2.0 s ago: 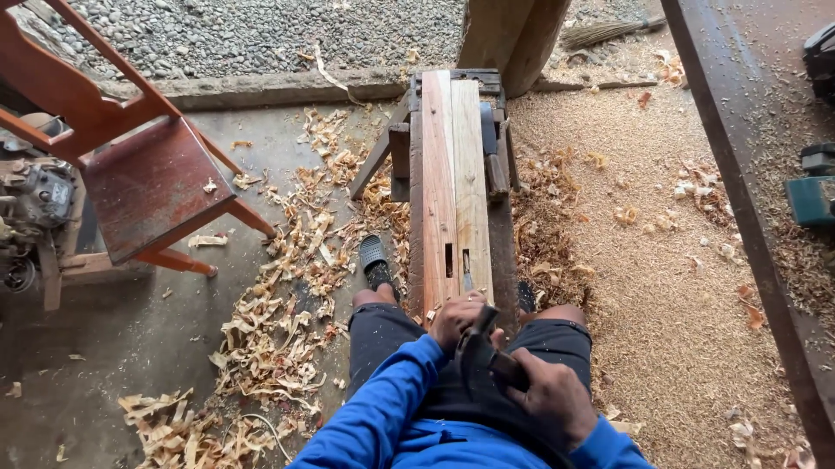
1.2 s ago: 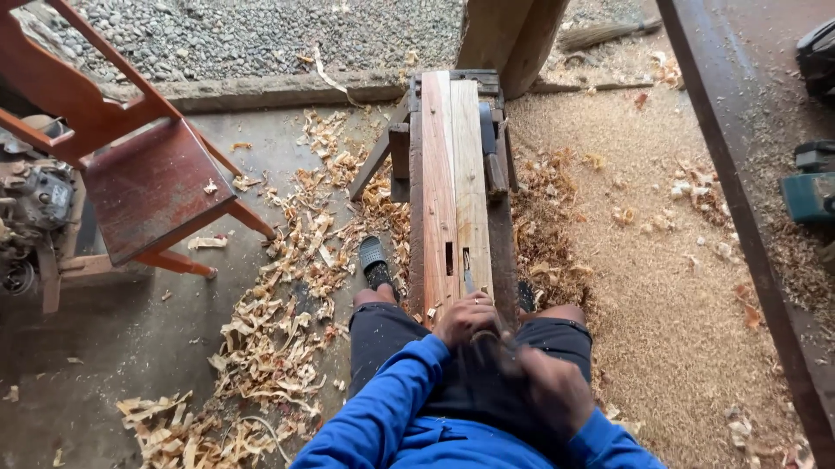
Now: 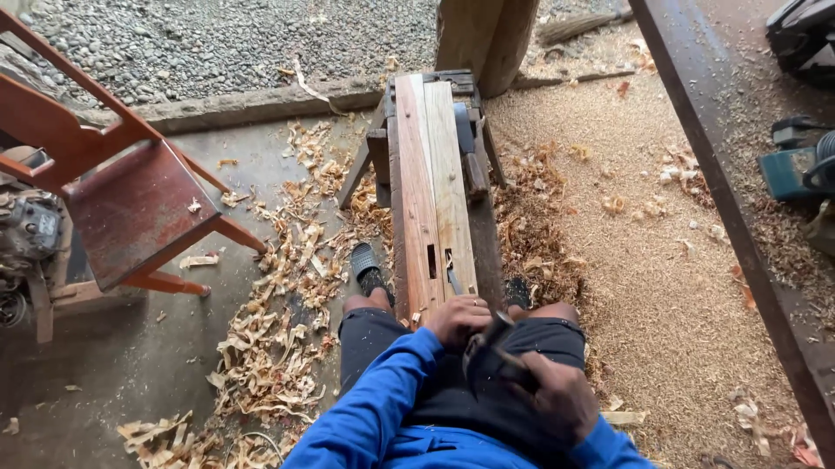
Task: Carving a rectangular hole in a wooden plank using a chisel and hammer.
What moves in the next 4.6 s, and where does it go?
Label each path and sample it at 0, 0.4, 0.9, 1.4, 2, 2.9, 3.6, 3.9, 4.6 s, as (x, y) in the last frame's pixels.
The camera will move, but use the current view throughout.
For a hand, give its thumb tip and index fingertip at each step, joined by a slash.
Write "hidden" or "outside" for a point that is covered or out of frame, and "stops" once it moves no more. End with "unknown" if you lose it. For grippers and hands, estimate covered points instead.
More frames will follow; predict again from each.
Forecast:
wooden-handled chisel: (465, 310) (463, 303) (470, 301) (465, 270) (472, 315) (467, 215) (452, 208) (455, 193) (480, 283)
claw hammer: (502, 362) (497, 351) (523, 328) (542, 336) (547, 442) (553, 336) (570, 315) (560, 315) (573, 323)
left hand: (488, 331)/(489, 323) (481, 328)/(494, 323) (483, 303)/(481, 296) (492, 275)/(476, 277) (497, 322)/(487, 314) (490, 213)/(488, 216) (485, 196)/(473, 208) (483, 180)/(470, 187) (517, 295)/(500, 287)
right hand: (508, 381)/(522, 364) (503, 368)/(518, 350) (517, 346)/(528, 337) (528, 352)/(529, 356) (515, 437)/(533, 397) (541, 352)/(551, 348) (557, 326)/(555, 344) (547, 327)/(545, 342) (567, 332)/(559, 342)

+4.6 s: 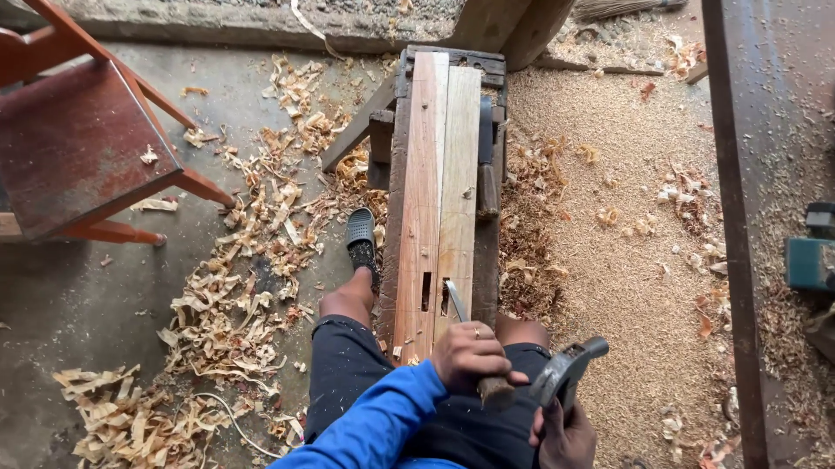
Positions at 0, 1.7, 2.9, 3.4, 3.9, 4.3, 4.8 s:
wooden-handled chisel: (480, 356) (481, 309) (481, 208) (459, 221) (458, 245) (466, 251) (459, 259)
claw hammer: (561, 387) hidden (594, 403) (592, 385) (572, 389) (585, 373) (581, 371)
left hand: (520, 380)/(502, 367) (508, 318)/(505, 309) (501, 205)/(494, 195) (500, 221)/(489, 224) (489, 235)/(474, 244) (497, 242)/(486, 235) (489, 246)/(477, 250)

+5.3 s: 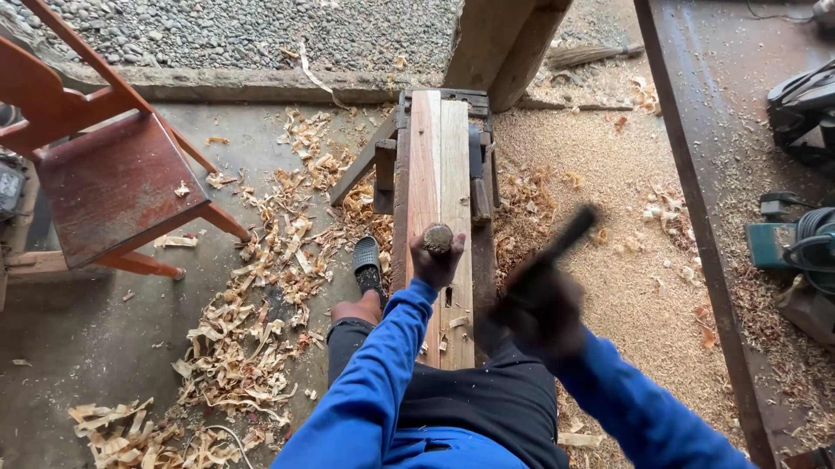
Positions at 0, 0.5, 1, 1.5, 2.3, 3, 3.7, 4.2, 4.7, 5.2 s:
wooden-handled chisel: (438, 246) (449, 243) (460, 241) (450, 323) (447, 242) (449, 229) (452, 364) (459, 350) (457, 355) (453, 344)
claw hammer: (541, 271) (635, 251) (724, 313) (535, 368) (542, 369) (540, 376) (539, 378) outside outside (479, 402)
left hand: (464, 239)/(453, 243) (471, 234)/(463, 232) (483, 239)/(472, 226) (482, 313)/(464, 316) (473, 226)/(468, 225) (478, 224)/(468, 219) (479, 383)/(466, 374) (487, 367)/(476, 359) (476, 368)/(474, 362) (472, 369)/(480, 364)
right hand: (549, 291)/(523, 275) (499, 262)/(508, 255) (633, 297)/(594, 276) (528, 368)/(525, 389) (544, 357)/(533, 376) (543, 359)/(532, 379) (540, 359)/(529, 380) outside/(534, 442) outside/(511, 467) (501, 423)/(501, 412)

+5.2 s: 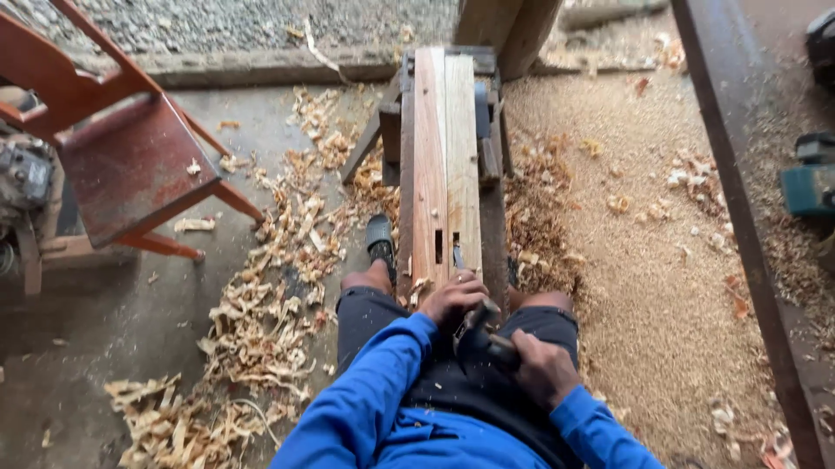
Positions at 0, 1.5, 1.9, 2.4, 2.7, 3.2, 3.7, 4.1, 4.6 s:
wooden-handled chisel: (465, 287) (478, 222) (474, 190) (470, 189) (467, 210) (462, 180) (455, 211) (439, 162) (461, 150)
claw hammer: (493, 344) (586, 280) (655, 228) (766, 216) (534, 217) (561, 334) (543, 311) (545, 314) (548, 320)
left hand: (485, 310)/(493, 305) (500, 213)/(493, 203) (495, 190)/(489, 174) (492, 189)/(487, 179) (491, 225)/(482, 212) (489, 163)/(477, 170) (478, 179)/(470, 171) (465, 133)/(455, 144) (482, 134)/(472, 133)
right hand: (516, 363)/(516, 352) (587, 302)/(570, 290) (533, 217)/(546, 212) (555, 199)/(552, 202) (525, 246)/(532, 259) (563, 319)/(550, 336) (544, 301)/(530, 319) (551, 301)/(534, 319) (556, 305)/(538, 322)

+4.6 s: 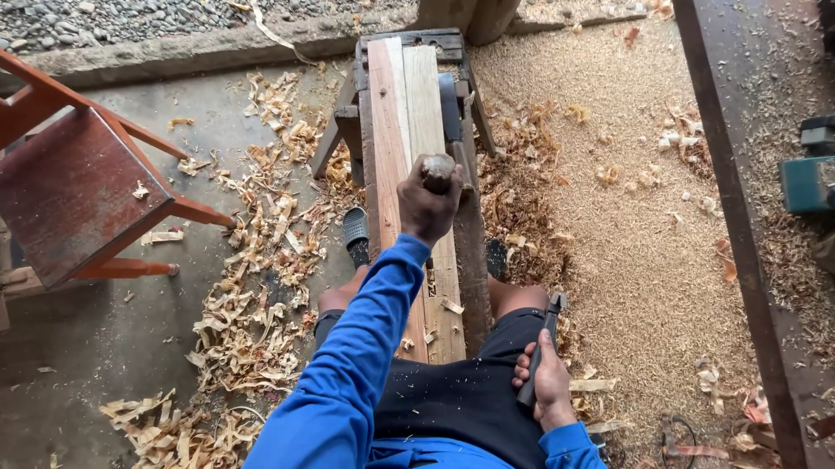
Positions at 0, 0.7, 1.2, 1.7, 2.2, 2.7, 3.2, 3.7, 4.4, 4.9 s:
wooden-handled chisel: (436, 182) (446, 178) (444, 182) (427, 189) (435, 247) (400, 275) (414, 195) (436, 186) (438, 179) (437, 179)
claw hammer: (541, 347) (538, 335) (539, 332) (534, 327) (534, 333) (545, 341) (528, 330) (631, 126) (493, 59) (492, 48)
left hand: (459, 165)/(448, 161) (470, 165)/(458, 160) (465, 169)/(451, 160) (442, 152)/(425, 155) (452, 259)/(442, 243) (425, 279)/(420, 254) (438, 176)/(428, 183) (453, 176)/(445, 171) (451, 172)/(445, 174) (449, 176)/(444, 178)
right hand: (550, 331)/(531, 349) (545, 321)/(526, 340) (546, 319)/(527, 337) (542, 310)/(524, 330) (542, 315)/(524, 335) (550, 322)/(533, 342) (530, 315)/(519, 336) (643, 107)/(596, 114) (455, 144)/(466, 147) (491, 91)/(491, 88)

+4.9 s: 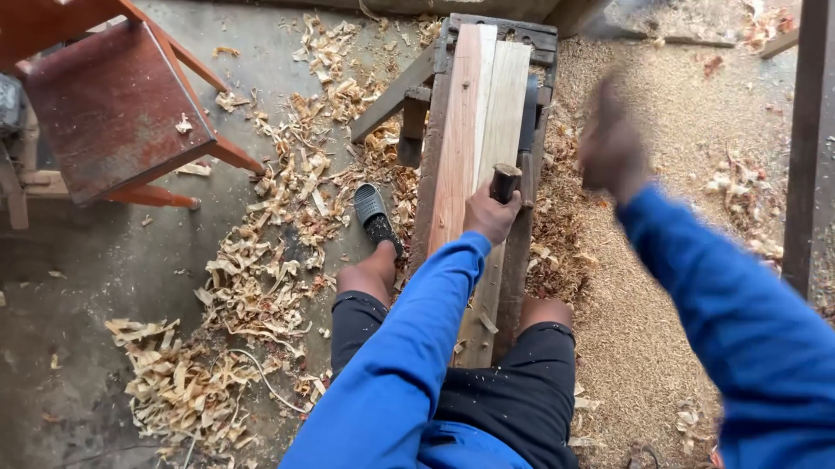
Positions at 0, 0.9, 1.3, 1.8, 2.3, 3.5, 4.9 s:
wooden-handled chisel: (500, 195) (492, 195) (492, 212) (489, 211) (504, 256) (449, 323) (497, 298)
claw hammer: (609, 78) (685, 60) (679, 50) (627, 50) (562, 235) (569, 384) outside
left hand: (515, 197)/(506, 196) (517, 191)/(500, 202) (515, 204)/(500, 213) (509, 208)/(498, 217) (521, 265)/(515, 264) (477, 315)/(471, 309) (531, 300)/(515, 302)
right hand: (595, 126)/(593, 120) (564, 134)/(577, 120) (637, 38)/(641, 54) (587, 84)/(601, 73) (548, 268)/(559, 253) (548, 379)/(555, 385) (718, 436)/(720, 379)

